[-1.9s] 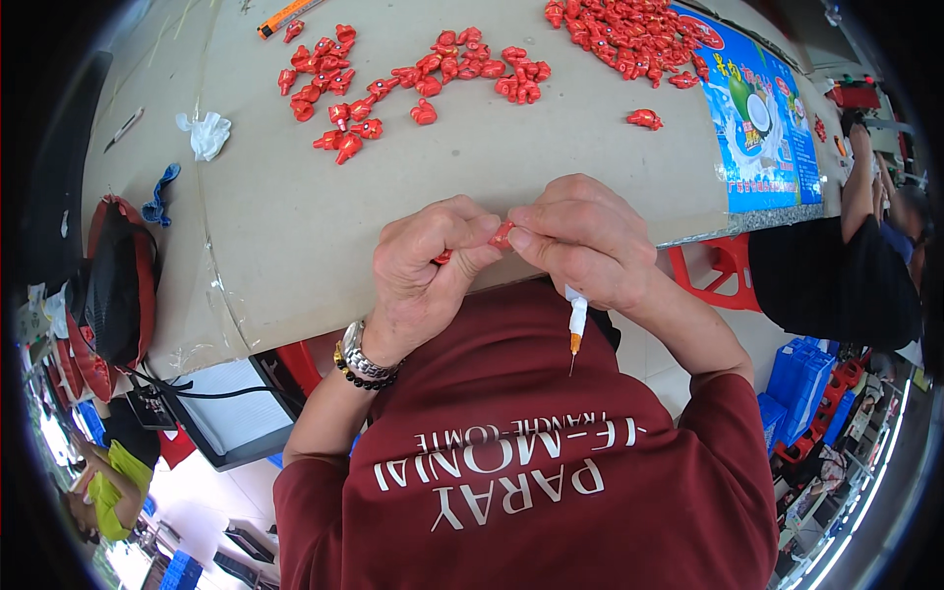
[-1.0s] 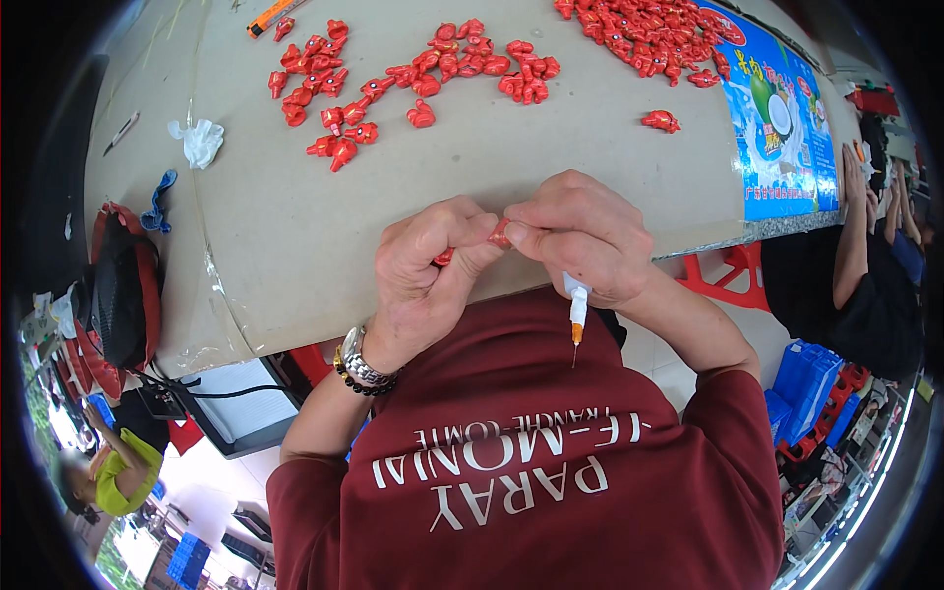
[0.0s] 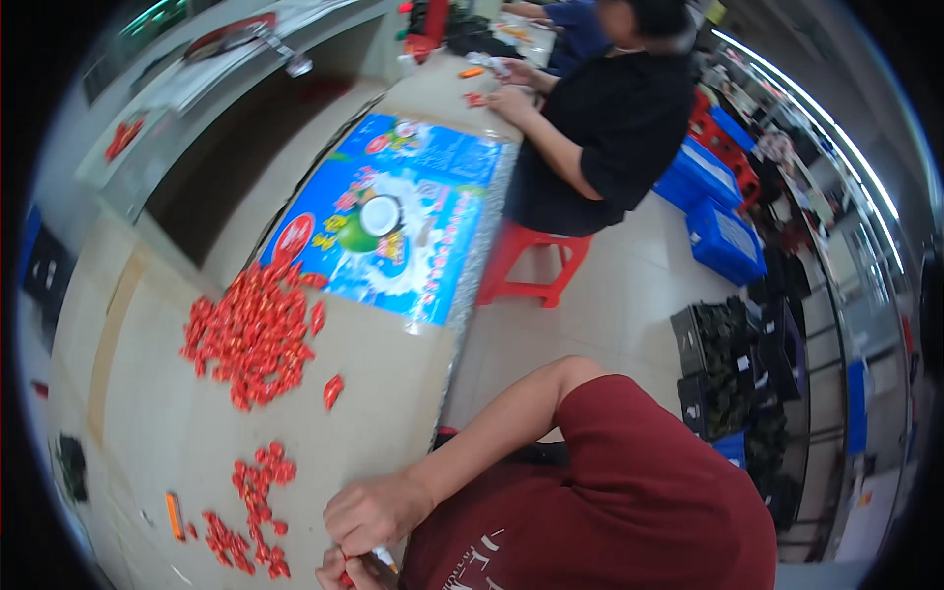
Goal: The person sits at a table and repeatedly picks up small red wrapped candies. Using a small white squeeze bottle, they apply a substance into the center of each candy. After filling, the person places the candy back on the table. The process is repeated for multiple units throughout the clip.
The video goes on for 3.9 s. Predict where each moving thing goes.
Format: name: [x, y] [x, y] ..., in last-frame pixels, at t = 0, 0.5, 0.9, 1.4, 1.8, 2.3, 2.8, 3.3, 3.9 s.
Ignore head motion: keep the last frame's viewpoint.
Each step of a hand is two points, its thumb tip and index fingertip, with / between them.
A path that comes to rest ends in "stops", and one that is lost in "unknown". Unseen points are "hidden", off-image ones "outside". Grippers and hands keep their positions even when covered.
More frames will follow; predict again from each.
white squeeze bottle with needle tip: [382, 556] [385, 555] [388, 554] [391, 553] [391, 530] [368, 514] stops
left hand: [347, 559]/[347, 566] [344, 556]/[339, 556] [337, 557]/[334, 558] [357, 554]/[351, 555] [355, 544]/[351, 548] [364, 554]/[350, 553] [360, 557]/[334, 560] [359, 559]/[353, 546] [359, 553]/[355, 545]
right hand: [362, 555]/[366, 540] [349, 559]/[358, 541] [349, 558]/[359, 541] [365, 548]/[363, 538] [353, 532]/[345, 537] [350, 524]/[327, 512] [366, 542]/[340, 537] [367, 550]/[347, 541] [366, 550]/[349, 540]

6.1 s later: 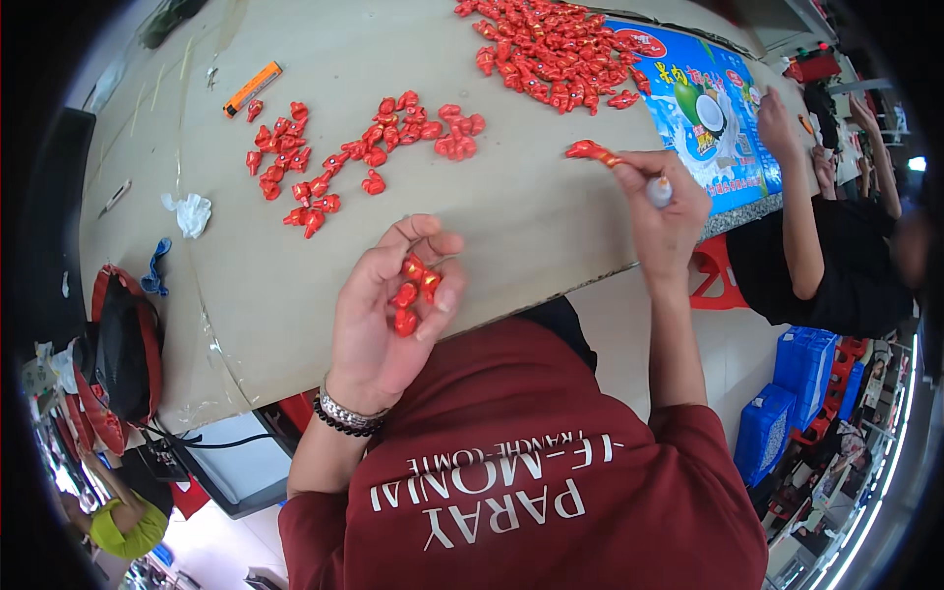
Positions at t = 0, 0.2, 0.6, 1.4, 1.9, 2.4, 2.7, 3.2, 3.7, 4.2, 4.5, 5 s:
white squeeze bottle with needle tip: [659, 192] [646, 191] [635, 212] [710, 187] [706, 152] [710, 159] [635, 159] [525, 190] [569, 215] [560, 228] [569, 211] [518, 190]
small red candy-like piece: hidden hidden hidden hidden [687, 143] [691, 147] [608, 148] [514, 177] [509, 187] [509, 187] [509, 187] hidden
round red candy-like piece: hidden hidden [422, 259] [423, 266] [428, 264] [430, 267] [423, 270] [419, 247] [434, 246] [432, 254] [430, 247] [455, 270]
handful of red candy-like pieces: [411, 295] [421, 293] [421, 300] [425, 305] [428, 303] [428, 302] [422, 305] [419, 301] [427, 312] [417, 313] [421, 305] [443, 314]
left hand: [394, 227]/[433, 224] [414, 238]/[440, 237] [381, 236]/[428, 240] [397, 245]/[442, 239] [406, 255]/[444, 243] [407, 257]/[443, 246] [402, 255]/[437, 242] [387, 244]/[429, 241] [391, 242]/[445, 230] [393, 248]/[435, 236] [394, 241]/[437, 242] [416, 253]/[469, 269]
right hand: [610, 173]/[614, 167] [629, 173]/[637, 166] [621, 197]/[629, 185] [692, 172]/[700, 162] [692, 156]/[692, 135] [695, 154]/[700, 147] [630, 163]/[632, 149] [542, 191]/[532, 181] [547, 224]/[546, 176] [542, 250]/[559, 197] [552, 228]/[581, 186] [528, 196]/[526, 159]

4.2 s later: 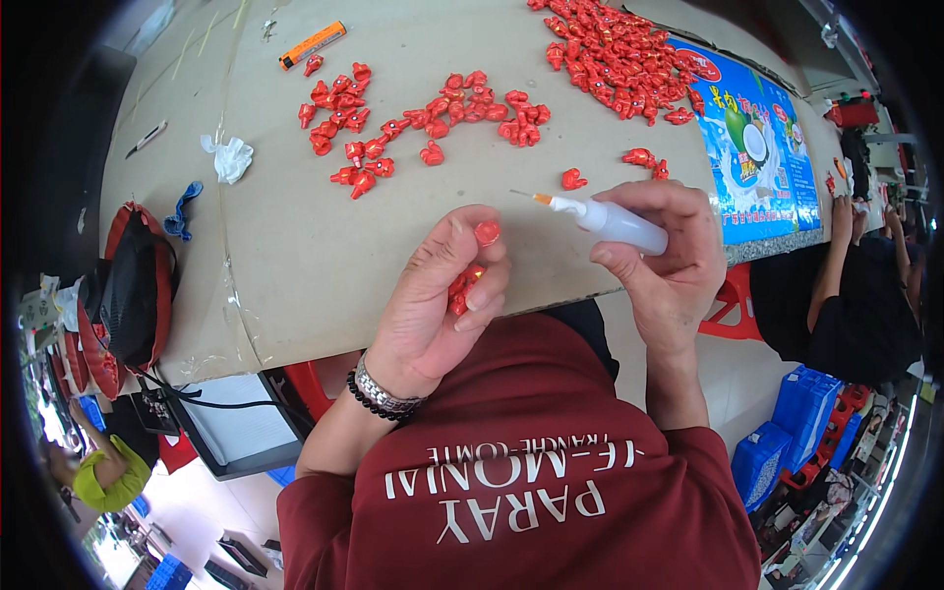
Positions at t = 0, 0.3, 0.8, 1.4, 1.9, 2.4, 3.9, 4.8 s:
white squeeze bottle with needle tip: [619, 226] [629, 211] [577, 184] [566, 190] [561, 193] [560, 197] [559, 186] [564, 213]
round red candy-like piece: [487, 232] [485, 225] [506, 253] [537, 268] [534, 272] [529, 276] [534, 268] [414, 226]
handful of red candy-like pieces: [463, 289] [468, 282] [486, 295] [503, 304] [497, 307] [491, 309] [494, 311] [403, 296]
left hand: [449, 220]/[492, 215] [449, 213]/[492, 221] [470, 229]/[519, 254] [515, 251]/[543, 263] [518, 256]/[543, 263] [524, 263]/[534, 268] [514, 254]/[543, 260] [384, 222]/[420, 215]
right hand: [598, 244]/[623, 195] [611, 225]/[644, 189] [588, 191]/[588, 156] [570, 201]/[572, 168] [566, 203]/[566, 169] [566, 202]/[569, 174] [571, 202]/[573, 168] [568, 231]/[590, 196]

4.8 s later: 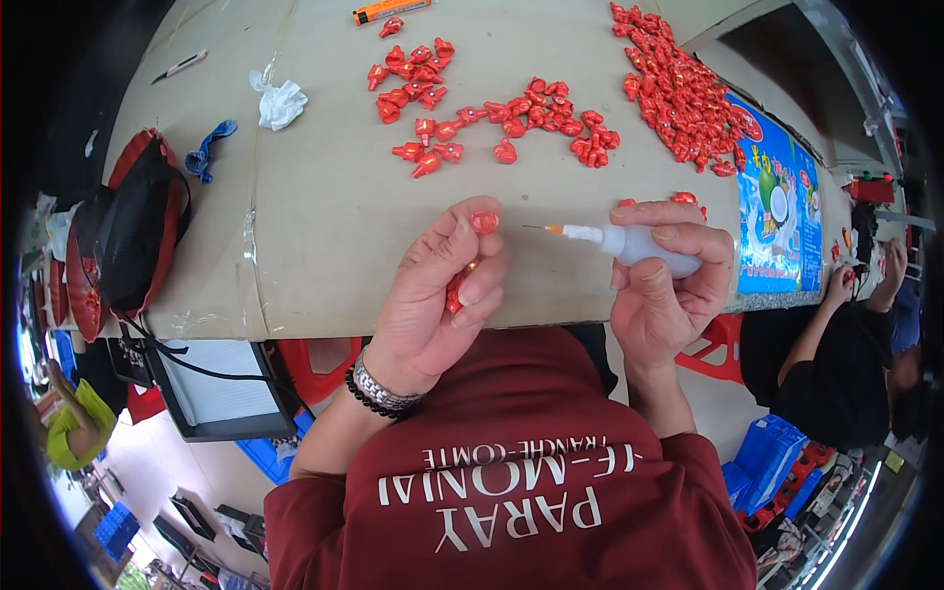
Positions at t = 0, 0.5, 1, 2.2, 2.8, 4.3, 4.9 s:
white squeeze bottle with needle tip: [642, 246] [618, 268] [605, 272] [593, 271] [591, 272] [612, 286] [606, 283]
round red candy-like piece: [484, 221] [495, 240] [500, 247] stops
handful of red candy-like pieces: [457, 291] [484, 302] [488, 308] [486, 307] [484, 308] [477, 311] [475, 317]
left hand: [453, 210]/[490, 212] [463, 221]/[504, 250] [468, 227]/[508, 254] [468, 232]/[511, 256] [467, 231]/[512, 258] [485, 242]/[511, 236] [489, 249]/[506, 238]
right hand: [644, 264]/[666, 237] [608, 290]/[637, 265] [590, 296]/[619, 278] [577, 293]/[602, 280] [574, 296]/[599, 280] [602, 307]/[625, 301] [586, 306]/[616, 297]

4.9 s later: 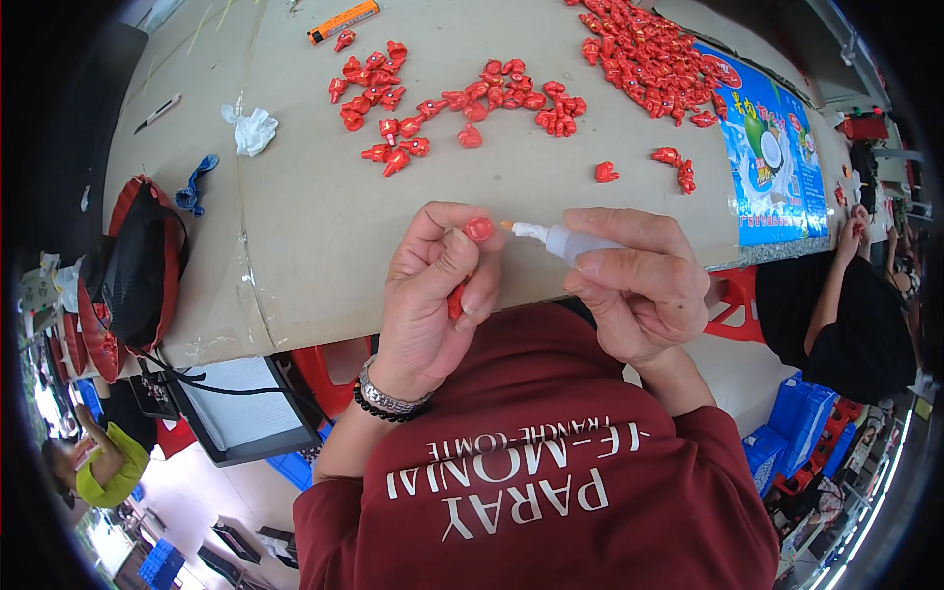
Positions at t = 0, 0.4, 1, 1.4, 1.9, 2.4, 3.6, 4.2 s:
white squeeze bottle with needle tip: [578, 246] [581, 248] [575, 263] [577, 249] [674, 187] [668, 181] [600, 258] [601, 258]
small red candy-like piece: [605, 173] [605, 173] [605, 173] [605, 173] [605, 173] [605, 173] [528, 231] [524, 245]
round red candy-like piece: [478, 229] [479, 230] [474, 226] [479, 227] [473, 224] [483, 233] [509, 238] [511, 246]
handful of red candy-like pieces: [457, 301] [458, 304] [456, 301] [458, 298] [461, 287] [464, 291] hidden [463, 272]
left hand: [460, 232]/[477, 220] [468, 233]/[472, 210] [468, 236]/[463, 209] [460, 231]/[476, 212] [448, 225]/[482, 222] [459, 229]/[485, 228] [495, 240]/[502, 239] [508, 251]/[508, 248]
right hand: [563, 274]/[588, 259] [562, 278]/[589, 262] [554, 295]/[584, 277] [562, 277]/[586, 263] [659, 209]/[678, 161] [638, 180]/[639, 151] [545, 239]/[548, 220] [532, 255]/[543, 238]

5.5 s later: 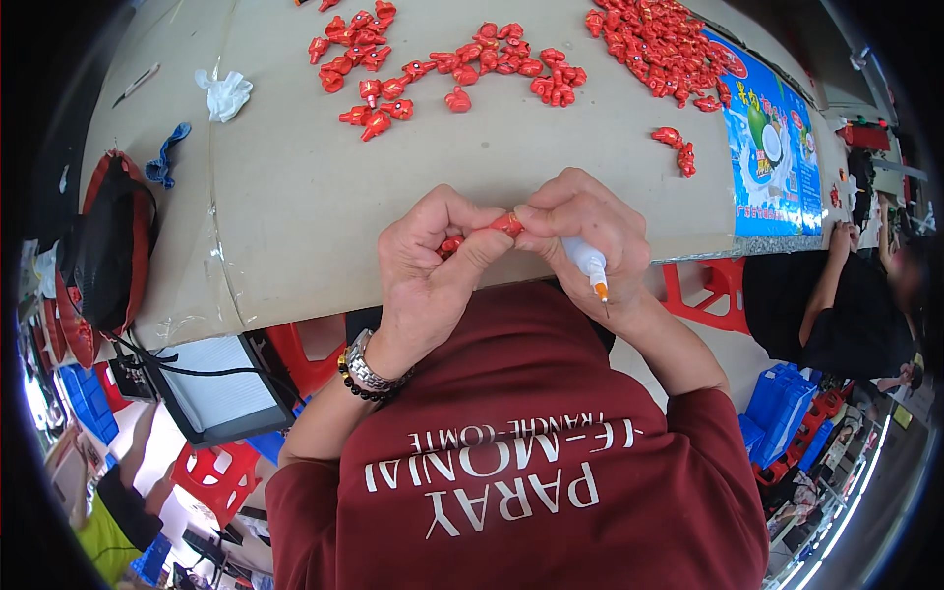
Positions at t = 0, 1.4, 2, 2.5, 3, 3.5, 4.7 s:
white squeeze bottle with needle tip: [586, 257] [596, 258] [583, 266] [655, 193] [664, 202] [615, 187] [651, 178]
small red candy-like piece: [512, 223] [516, 223] [513, 225] [635, 133] [628, 132] hidden hidden
handful of red candy-like pieces: [450, 246] [447, 249] [449, 247] [484, 208] [476, 229] [466, 233] [441, 182]
left hand: [501, 232]/[496, 227] [493, 230]/[497, 215] [494, 231]/[489, 218] [500, 214]/[498, 160] [455, 186]/[494, 186] [465, 186]/[495, 182] [433, 140]/[471, 124]
right hand: [511, 237]/[531, 218] [518, 242]/[530, 220] [514, 244]/[532, 223] [643, 159]/[647, 148] [629, 188]/[632, 159] [586, 199]/[602, 150] [624, 186]/[639, 144]

